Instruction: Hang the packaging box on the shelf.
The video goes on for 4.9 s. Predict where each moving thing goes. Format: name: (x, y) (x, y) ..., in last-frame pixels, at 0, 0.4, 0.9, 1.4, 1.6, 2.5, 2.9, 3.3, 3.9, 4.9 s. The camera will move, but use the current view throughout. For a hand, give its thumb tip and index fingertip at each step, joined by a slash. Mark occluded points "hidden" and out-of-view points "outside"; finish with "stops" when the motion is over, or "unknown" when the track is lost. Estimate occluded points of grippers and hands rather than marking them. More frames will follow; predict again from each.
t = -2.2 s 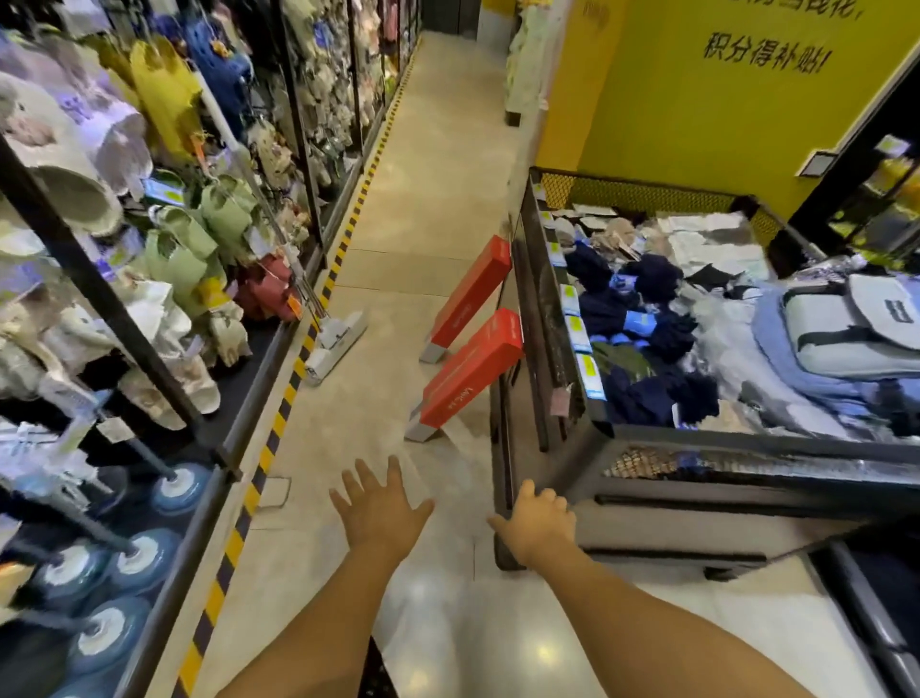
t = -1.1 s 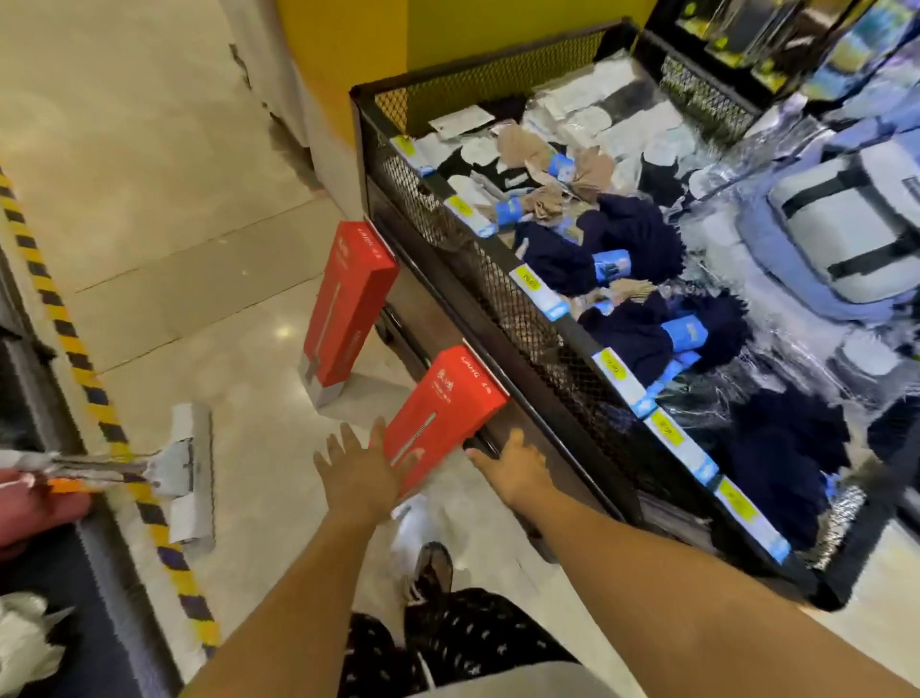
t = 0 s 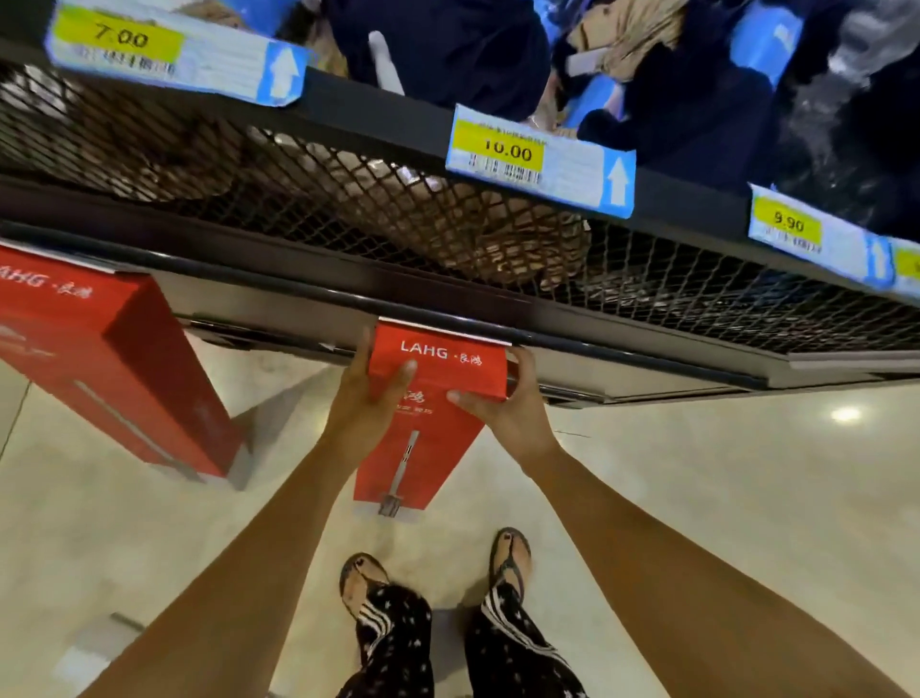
red LAHG mop box: (420, 420) (420, 430) (420, 438) (473, 518) (544, 581) outside outside outside outside outside
left hand: (422, 358)/(401, 332) (427, 410)/(384, 346) (433, 446)/(373, 339) outside/(496, 357) outside/(775, 403) unknown
right hand: (450, 397)/(494, 350) (454, 441)/(504, 383) (463, 453)/(524, 382) (653, 656)/(837, 476) outside unknown

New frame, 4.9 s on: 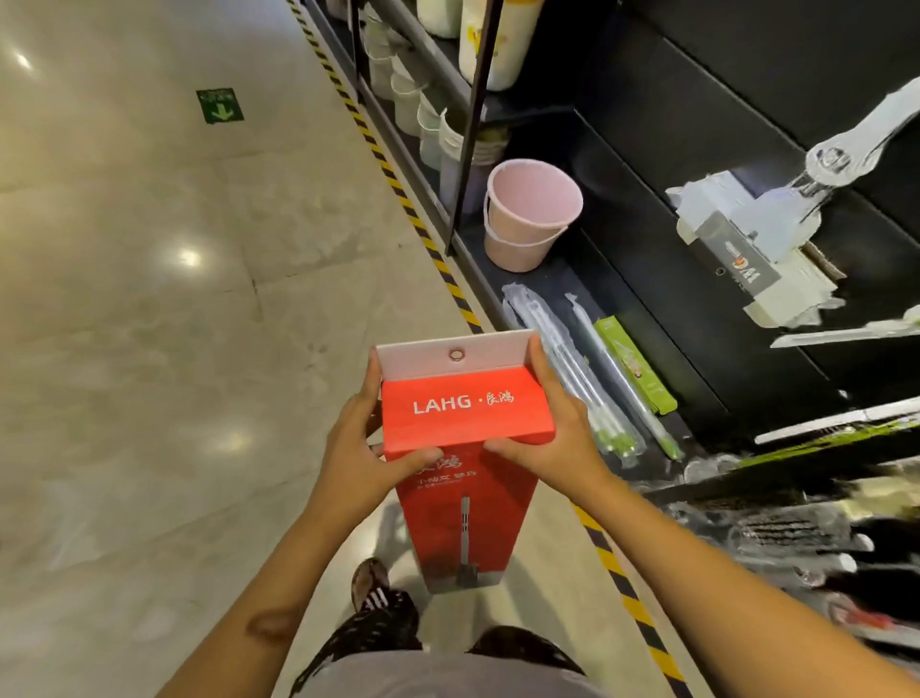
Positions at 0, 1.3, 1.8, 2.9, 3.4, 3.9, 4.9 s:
red LAHG mop box: (463, 482) outside outside outside outside outside outside
left hand: (441, 454)/(371, 348) outside outside outside outside outside outside
right hand: (484, 432)/(541, 324) outside outside outside outside outside outside

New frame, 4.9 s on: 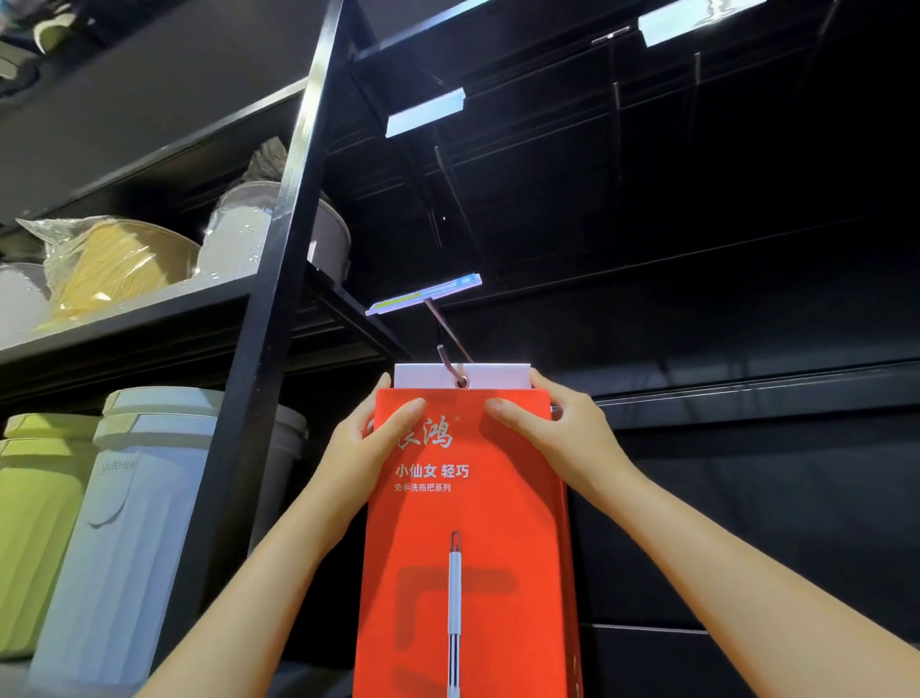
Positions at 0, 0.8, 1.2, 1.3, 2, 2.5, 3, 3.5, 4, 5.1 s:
red LAHG mop box: (460, 568) (462, 599) (465, 616) (462, 613) (486, 695) outside outside hidden hidden hidden
left hand: (427, 401)/(420, 365) (438, 477)/(391, 416) (437, 479)/(396, 432) (437, 482)/(429, 454) (445, 544)/(386, 482) outside unknown
right hand: (485, 406)/(504, 367) (488, 498)/(552, 423) (483, 502)/(545, 432) (482, 503)/(540, 433) (509, 553)/(553, 478) outside unknown

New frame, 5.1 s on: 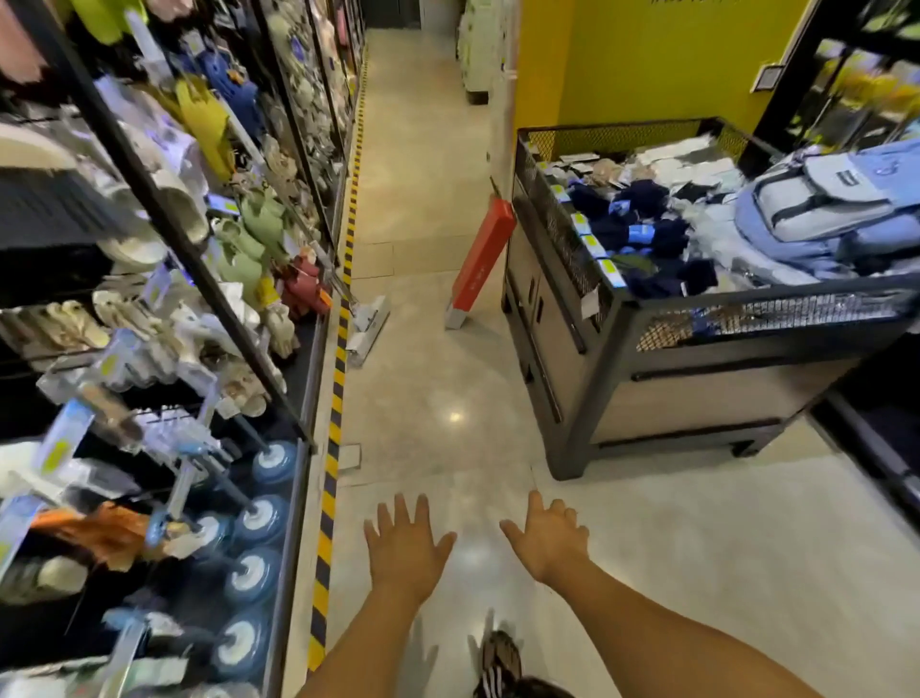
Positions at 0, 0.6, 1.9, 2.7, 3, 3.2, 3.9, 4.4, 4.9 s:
red LAHG mop box: (480, 262) (480, 262) (480, 262) (480, 262) (480, 262) (487, 264) (483, 265) (488, 240) (483, 233)
left hand: (453, 524)/(420, 485) (440, 377)/(419, 355) (459, 187)/(448, 179) (488, 179)/(487, 187) (501, 198)/(504, 205) (502, 202)/(506, 208) (494, 205)/(501, 210) (493, 165)/(507, 174) (479, 143)/(520, 135)
right hand: (505, 514)/(535, 491) (487, 364)/(511, 351) (483, 186)/(505, 183) (487, 200)/(511, 214) (493, 217)/(511, 232) (494, 216)/(512, 224) (487, 215)/(506, 226) (480, 175)/(502, 184) (479, 147)/(503, 167)

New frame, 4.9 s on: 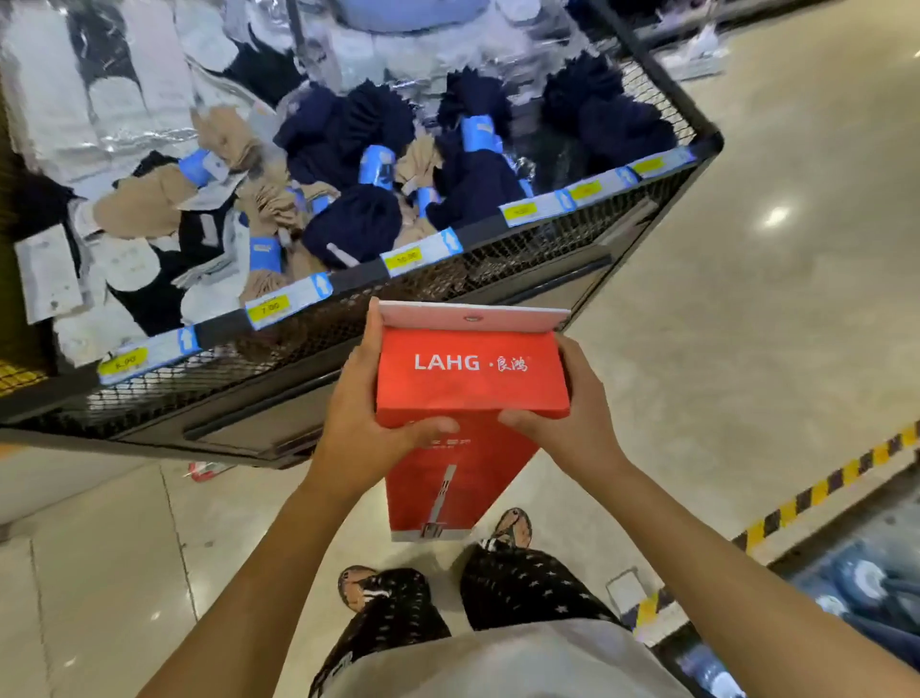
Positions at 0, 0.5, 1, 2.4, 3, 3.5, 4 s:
red LAHG mop box: (460, 432) (715, 374) (811, 300) outside outside outside outside
left hand: (447, 424)/(360, 301) (881, 322)/(819, 167) outside outside outside outside outside
right hand: (484, 415)/(517, 334) outside outside outside outside outside outside

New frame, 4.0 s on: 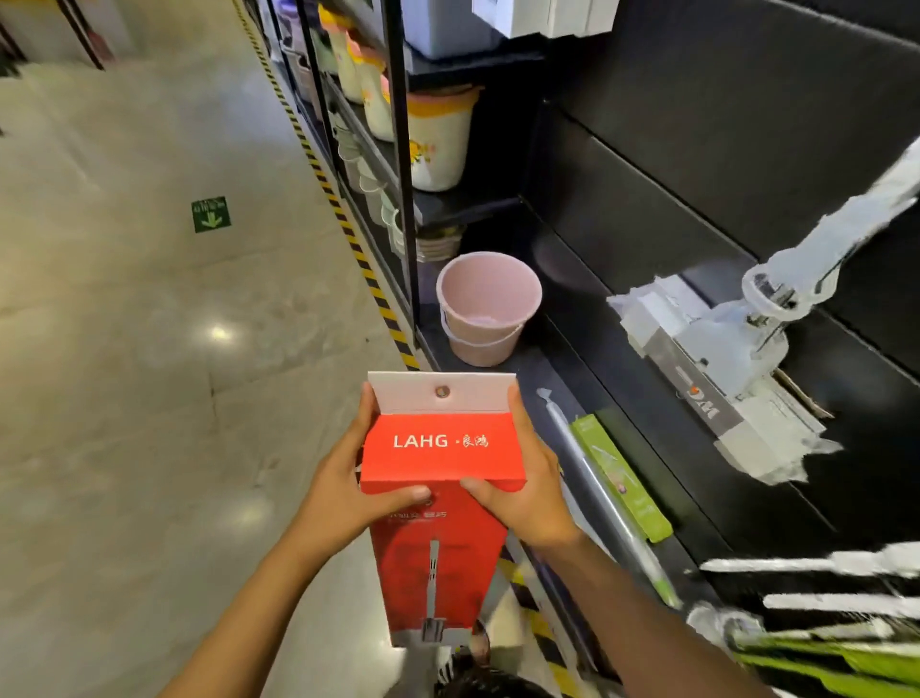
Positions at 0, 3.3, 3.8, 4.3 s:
red LAHG mop box: (437, 518) outside outside outside
right hand: (459, 472)/(510, 383) outside outside outside

